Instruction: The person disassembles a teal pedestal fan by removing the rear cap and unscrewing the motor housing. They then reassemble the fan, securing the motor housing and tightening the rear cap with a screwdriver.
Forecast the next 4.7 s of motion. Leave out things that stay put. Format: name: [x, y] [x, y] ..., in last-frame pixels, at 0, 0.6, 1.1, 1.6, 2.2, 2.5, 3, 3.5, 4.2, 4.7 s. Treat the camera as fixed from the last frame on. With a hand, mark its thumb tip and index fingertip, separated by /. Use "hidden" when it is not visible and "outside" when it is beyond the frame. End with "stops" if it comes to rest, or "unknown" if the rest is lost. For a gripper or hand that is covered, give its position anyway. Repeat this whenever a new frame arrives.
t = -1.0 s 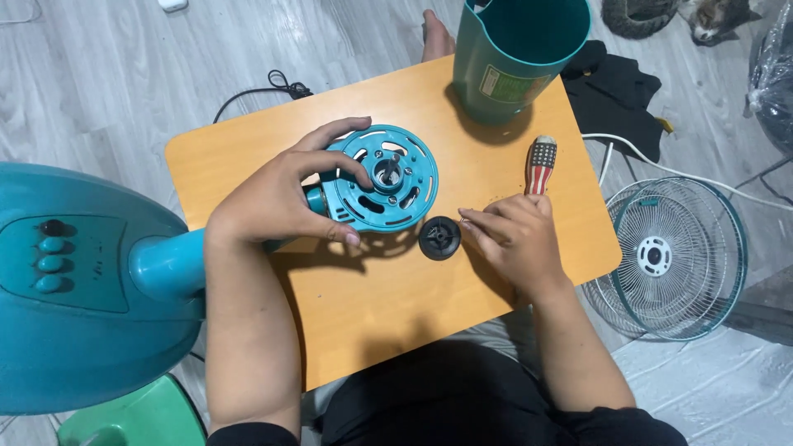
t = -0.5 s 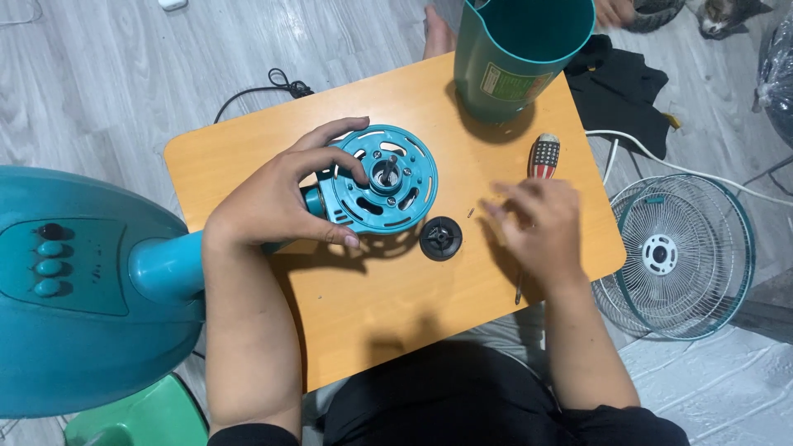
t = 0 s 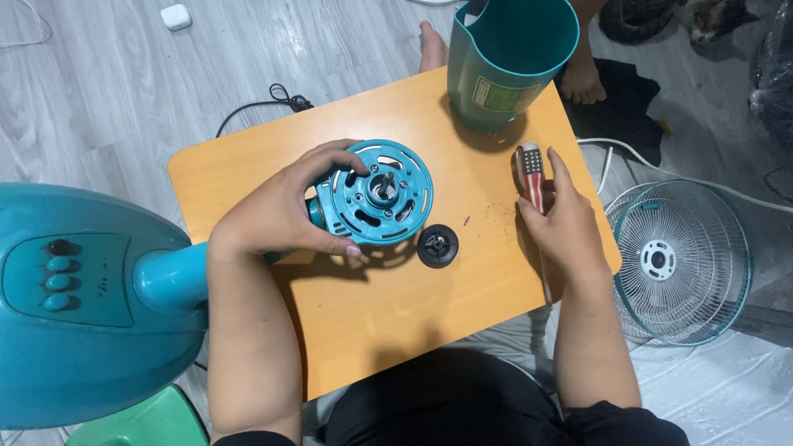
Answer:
screwdriver with stars-and-stripes handle: [534, 193] [648, 217] [617, 194] [562, 139] [485, 140] [491, 153] [493, 154] [486, 151] [535, 165] [526, 160]
left hand: [359, 259]/[366, 169] [347, 254]/[359, 175] [344, 262]/[355, 177] [342, 260]/[354, 174] [343, 261]/[354, 180] [344, 262]/[360, 183] stops
right hand: [523, 202]/[552, 151] [722, 234]/[722, 146] [713, 242]/[627, 148] [592, 175]/[673, 76] [443, 179]/[619, 59] [455, 197]/[598, 70] [437, 229]/[619, 72] [496, 185]/[624, 70] [488, 180]/[681, 78] [510, 188]/[671, 124]

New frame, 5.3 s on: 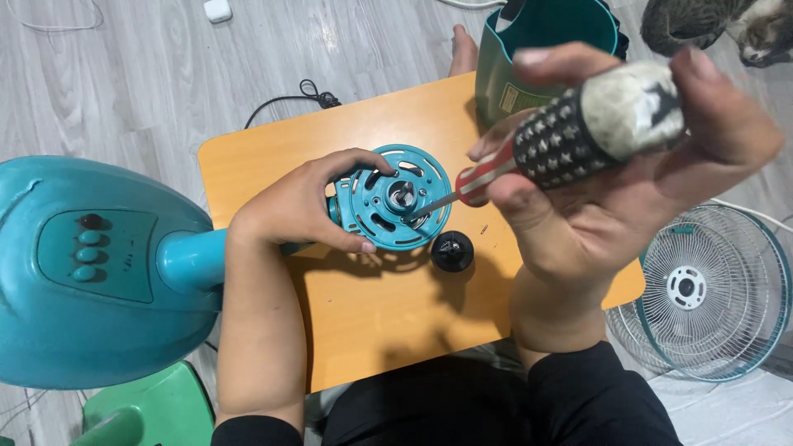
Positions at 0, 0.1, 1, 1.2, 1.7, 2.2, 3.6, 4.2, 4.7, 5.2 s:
screwdriver with stars-and-stripes handle: [545, 146] [537, 136] [544, 165] [567, 180] [559, 162] [564, 143] [560, 146] [557, 138] hidden hidden
right hand: [522, 221]/[604, 107] [529, 191]/[565, 94] [548, 204]/[697, 147] [522, 210]/[722, 148] [579, 249]/[711, 126] [613, 177]/[730, 73] [519, 220]/[719, 114] [539, 176]/[738, 100] unknown

